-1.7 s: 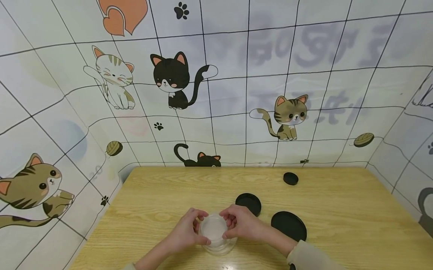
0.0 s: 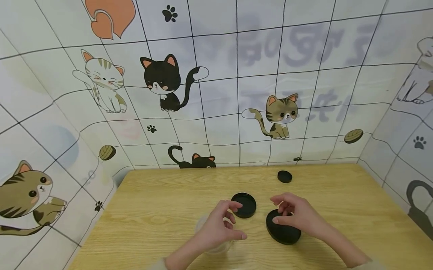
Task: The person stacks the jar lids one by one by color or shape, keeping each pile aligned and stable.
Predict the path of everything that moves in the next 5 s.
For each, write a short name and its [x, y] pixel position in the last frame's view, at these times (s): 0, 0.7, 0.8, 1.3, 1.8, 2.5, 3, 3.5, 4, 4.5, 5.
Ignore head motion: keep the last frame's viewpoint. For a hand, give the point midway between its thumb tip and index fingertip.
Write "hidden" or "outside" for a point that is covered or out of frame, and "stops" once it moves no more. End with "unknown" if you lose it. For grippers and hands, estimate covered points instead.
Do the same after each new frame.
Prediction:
large black lid: [283, 228] [283, 228] [283, 228] [285, 227] [285, 229] [273, 232] [271, 232] stops
left hand: [248, 221] [274, 228] [275, 229] [277, 230] [277, 232] [265, 236] [264, 236] [263, 236] [249, 214] [234, 195] [234, 199]
right hand: [274, 209] [301, 221] [301, 223] [298, 228] [296, 230] [283, 232] [281, 234] [280, 234] [280, 217] [262, 193] [256, 198]

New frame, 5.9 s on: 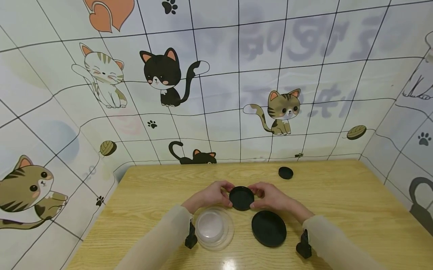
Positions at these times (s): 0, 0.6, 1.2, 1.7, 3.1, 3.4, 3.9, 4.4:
medium black lid: [242, 198] [242, 195] [255, 203] [266, 219] [268, 226] stops
left hand: [236, 197] [237, 195] [248, 202] [259, 217] [261, 226] [261, 227] [260, 227] [271, 203]
right hand: [252, 197] [252, 195] [266, 203] [276, 218] [278, 226] [277, 227] [276, 226] [282, 200]

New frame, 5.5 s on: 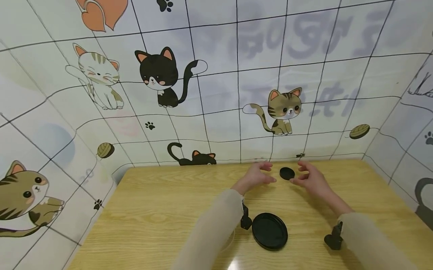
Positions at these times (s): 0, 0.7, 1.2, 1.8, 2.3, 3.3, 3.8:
small black lid: [287, 173] [288, 174] [285, 175] [284, 174] [287, 187] [267, 223] [266, 228]
left hand: [278, 173] [283, 174] [283, 176] [284, 174] [284, 186] [266, 223] [263, 229]
right hand: [296, 171] [295, 176] [292, 178] [292, 176] [293, 189] [276, 224] [273, 230]

